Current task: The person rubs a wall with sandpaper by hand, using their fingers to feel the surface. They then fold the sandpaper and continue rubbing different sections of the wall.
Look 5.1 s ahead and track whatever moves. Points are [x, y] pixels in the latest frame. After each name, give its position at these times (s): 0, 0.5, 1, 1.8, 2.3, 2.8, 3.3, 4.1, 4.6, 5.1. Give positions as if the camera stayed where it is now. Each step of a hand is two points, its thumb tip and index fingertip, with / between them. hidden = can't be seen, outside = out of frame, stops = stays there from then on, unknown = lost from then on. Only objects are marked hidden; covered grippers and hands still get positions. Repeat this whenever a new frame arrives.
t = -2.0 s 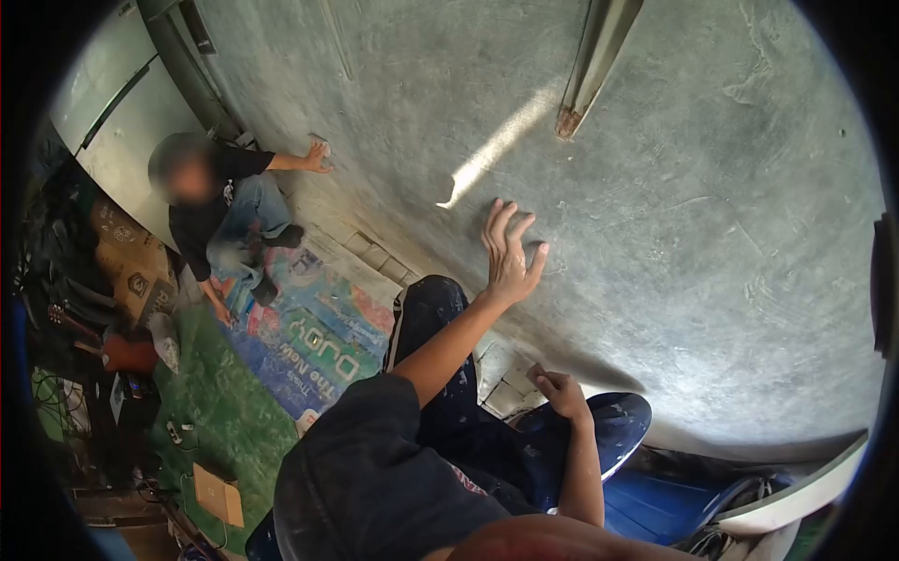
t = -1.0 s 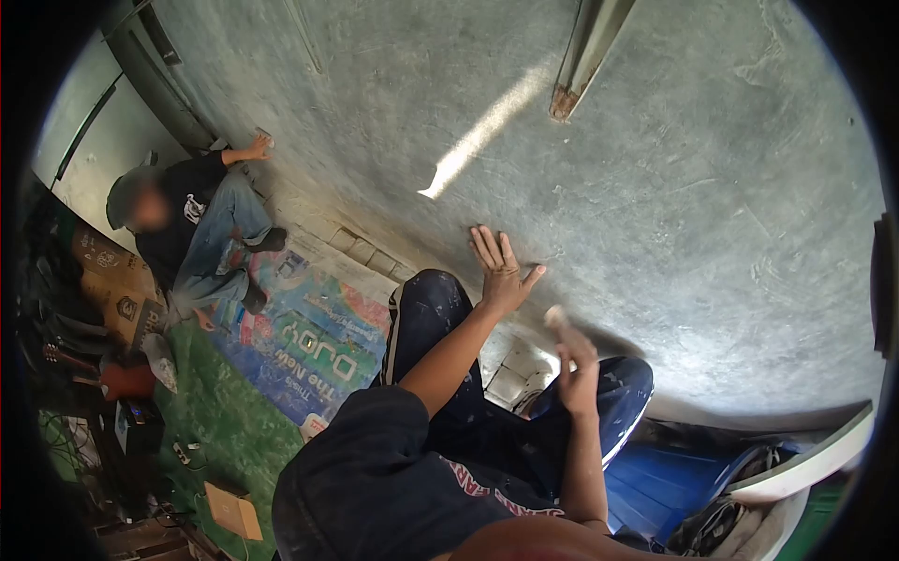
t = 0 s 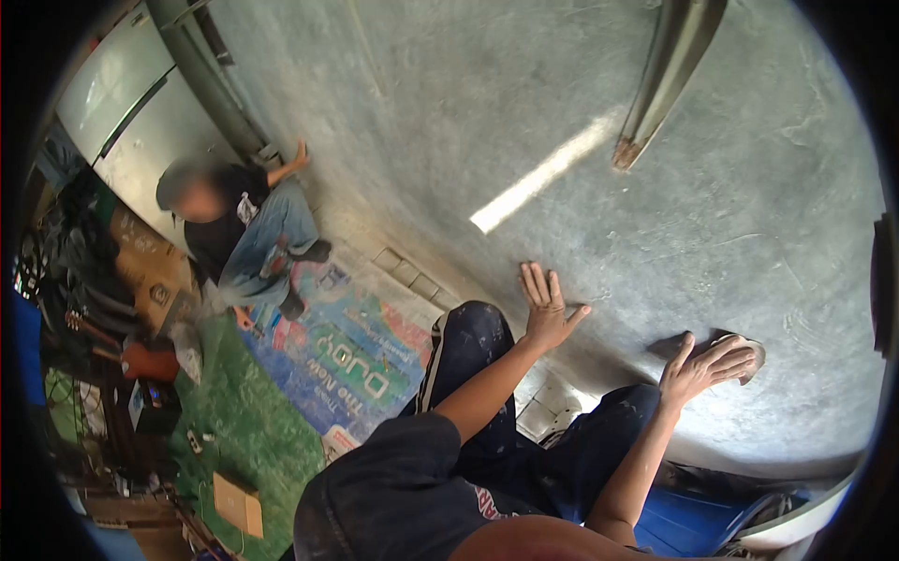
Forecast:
brown sandpaper sheet: [742, 358] [738, 356] [737, 354] [844, 369] [866, 367] hidden [869, 355] [848, 303] hidden [862, 386]
left hand: [587, 309]/[549, 272] [586, 310]/[549, 268] [586, 311]/[549, 269] [688, 225]/[665, 146] [759, 89]/[680, 5] [724, 56]/outside [716, 280]/[717, 215] [669, 311]/[673, 267] [597, 349]/[600, 309] [603, 362]/[606, 316]
right hand: [690, 334]/[741, 336] [691, 333]/[742, 337] [686, 332]/[741, 337] [803, 347]/[847, 343] unknown

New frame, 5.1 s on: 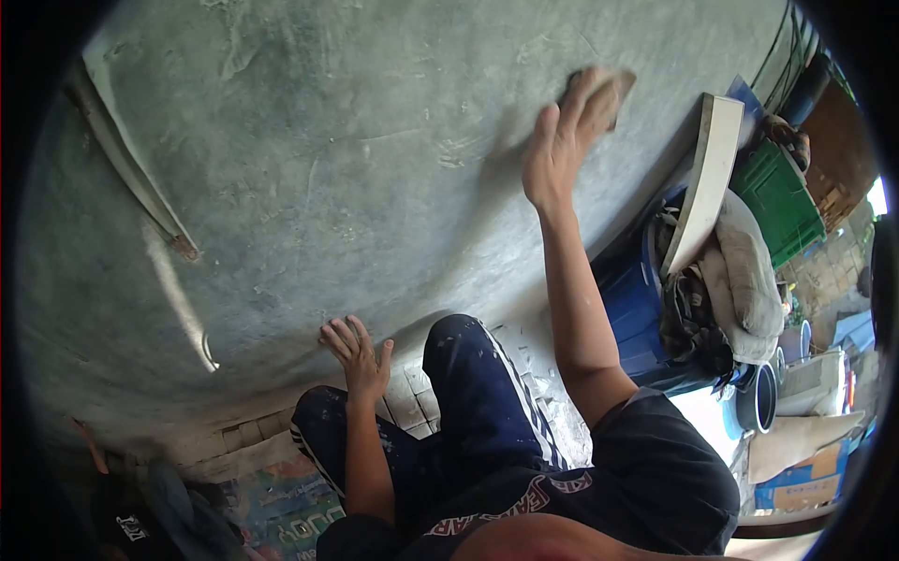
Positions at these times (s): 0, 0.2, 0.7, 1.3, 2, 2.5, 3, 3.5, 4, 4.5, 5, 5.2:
brown sandpaper sheet: [601, 98] [476, 113] [581, 40] [596, 56] [569, 1] [396, 297] [397, 314] [388, 342] [333, 167] [364, 176] [367, 228] [442, 81]
left hand: [391, 341]/[351, 315] [388, 335]/[346, 314] [392, 337]/[352, 314] [396, 343]/[350, 317] [396, 341]/[349, 312] [389, 344]/[348, 321] [407, 341]/[370, 320] [398, 337]/[385, 352] [372, 189]/[375, 196] [398, 195]/[380, 160] [432, 238]/[391, 196] [478, 130]/[441, 59]
right hand: [526, 106]/[596, 72] [389, 196]/[429, 110] [480, 52]/[572, 6] [503, 63]/[582, 25] [432, 37]/outside [397, 319]/[375, 300] [408, 342]/[395, 326] [395, 344]/[390, 332] [385, 364]/[385, 359] [384, 368]/[385, 361] [391, 370]/[398, 373] [385, 376]/[390, 377]

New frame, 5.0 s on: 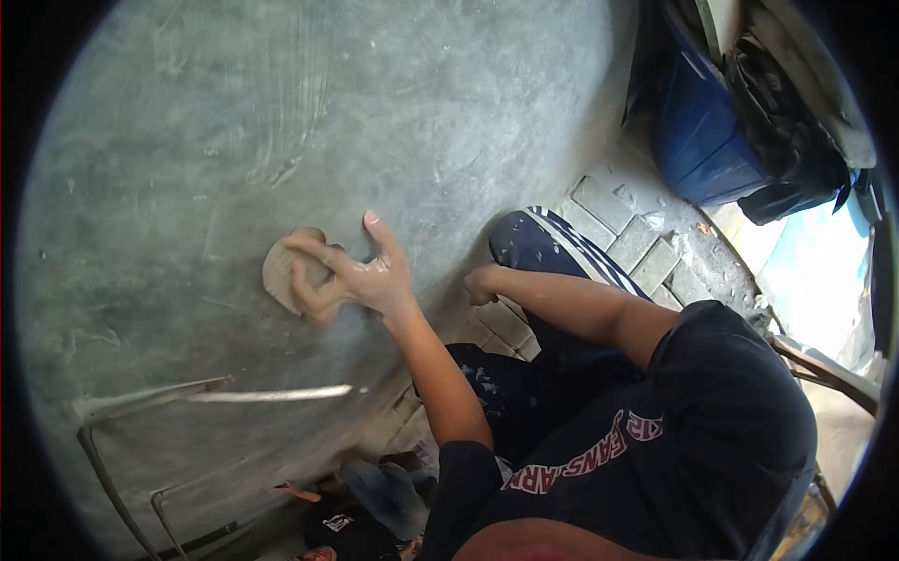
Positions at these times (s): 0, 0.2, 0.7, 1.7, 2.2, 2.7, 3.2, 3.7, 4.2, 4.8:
brown sandpaper sheet: [298, 272] [138, 241] [242, 200] [398, 200] [234, 278] [442, 272] [464, 248] [425, 212] [433, 225] [438, 240]
left hand: [376, 210]/[291, 230] [239, 155]/[131, 210] [361, 132]/[238, 168] [444, 196]/[404, 178] [300, 229]/[236, 253] [455, 282]/[447, 279] [438, 290]/[408, 299] [442, 299]/[406, 303] [457, 294]/[405, 305] [459, 291]/[409, 295]
right hand: [475, 303]/[486, 300] [470, 314]/[479, 309] [458, 302]/[462, 291] [435, 284]/[437, 275] [439, 278]/[457, 270] [449, 286]/[445, 277] [460, 244]/[440, 237] [402, 249]/[430, 175] [417, 266]/[447, 190] [422, 275]/[439, 211]

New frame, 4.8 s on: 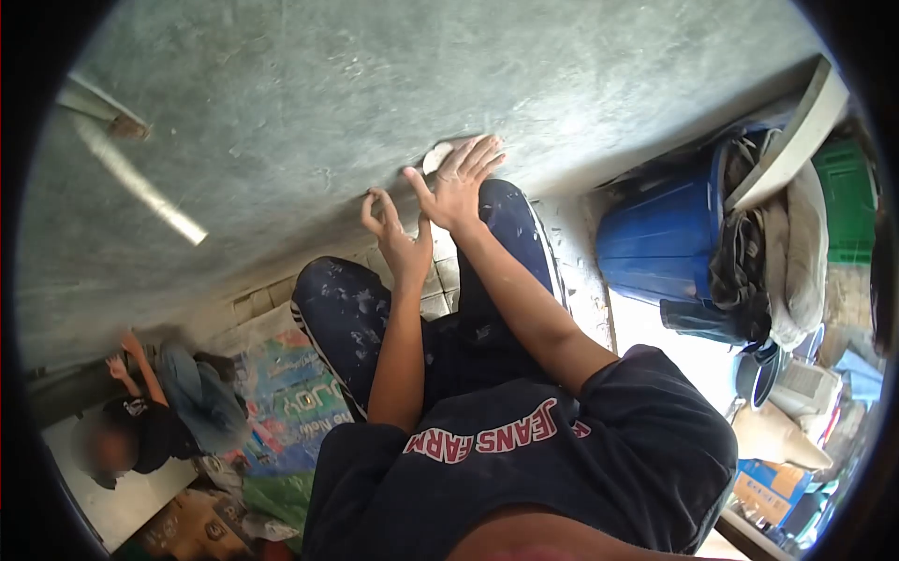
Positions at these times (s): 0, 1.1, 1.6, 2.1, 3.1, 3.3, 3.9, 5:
brown sandpaper sheet: [449, 156] [499, 139] [530, 111] [543, 91] [546, 79] [518, 102] [510, 141] [549, 100]
left hand: [424, 214]/[377, 185] [420, 217]/[379, 184] [428, 214]/[379, 181] [419, 228]/[375, 195] [418, 224]/[376, 190] [421, 220]/[378, 187] [428, 224]/[379, 190] [422, 232]/[380, 192]
right hand: [404, 175]/[474, 133] [450, 146]/[524, 118] [480, 124]/[555, 93] [488, 99]/[574, 78] [480, 96]/[577, 64] [463, 115]/[555, 77] [475, 146]/[545, 121] [498, 105]/[585, 85]

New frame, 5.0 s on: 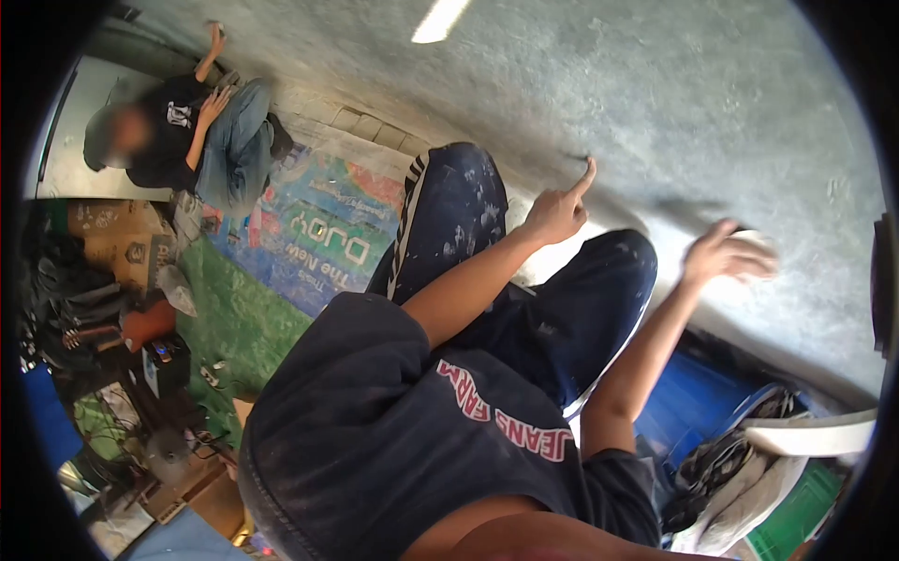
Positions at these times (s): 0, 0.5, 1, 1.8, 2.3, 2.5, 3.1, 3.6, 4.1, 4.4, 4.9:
brown sandpaper sheet: [751, 247] [748, 250] [744, 236] [732, 224] [718, 224] [738, 241] [774, 208] [764, 218] [736, 214] [752, 204] [815, 242]
left hand: [579, 219]/[587, 162] [577, 216]/[590, 164] [569, 215]/[587, 165] [592, 219]/[590, 161] [588, 218]/[590, 160] [582, 216]/[589, 163] [590, 231]/[595, 173] [596, 232]/[596, 175] [595, 233]/[597, 179] [603, 229]/[602, 179] [649, 229]/[669, 194]
right hand: [731, 215]/[772, 263] [731, 210]/[765, 264] [722, 198]/[764, 250] [697, 187]/[762, 236] [684, 192]/[741, 234] [718, 205]/[754, 258] [728, 168]/[796, 217] [717, 169]/[782, 218] [689, 174]/[753, 205] [709, 168]/[770, 189] [773, 192]/[832, 234]

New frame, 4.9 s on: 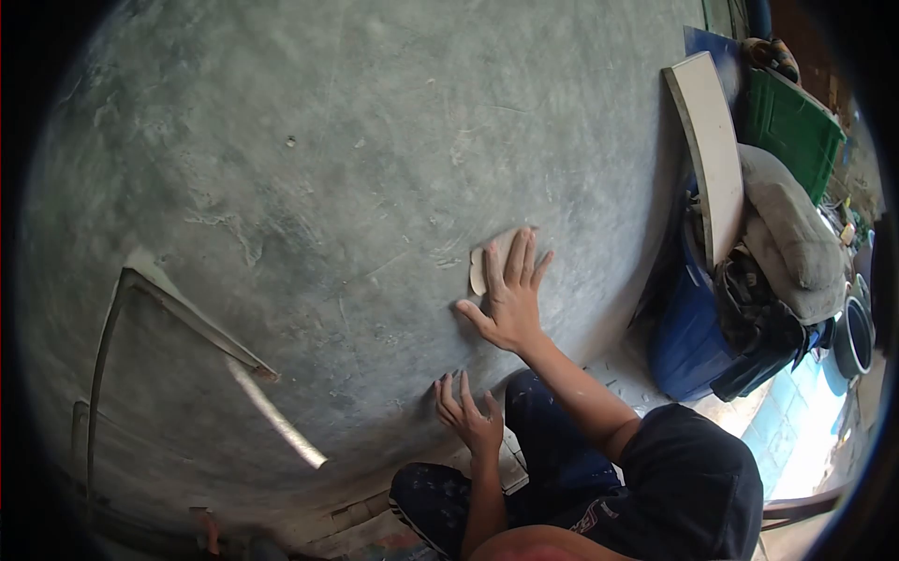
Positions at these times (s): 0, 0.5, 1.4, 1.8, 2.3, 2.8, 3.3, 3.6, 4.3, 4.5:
brown sandpaper sheet: [499, 261] [495, 229] [465, 323] [485, 245] [557, 208] [576, 246] [536, 278] [444, 298] [477, 391] [477, 391]
left hand: [485, 396]/[461, 376] [446, 298]/[426, 267] [374, 243]/[324, 203] [429, 330]/[391, 305] [429, 337]/[386, 322] [416, 343]/[384, 324] [442, 357]/[401, 349] [451, 370]/[417, 357] [469, 414]/[453, 399] [468, 407]/[457, 395]
right hand: [457, 304]/[491, 240] [452, 281]/[493, 205] [443, 353]/[458, 306] [440, 300]/[480, 226] [516, 225]/[564, 192] [543, 250]/[582, 228] [497, 313]/[533, 263] [435, 330]/[419, 296] [479, 398]/[475, 388] [482, 393]/[478, 384]

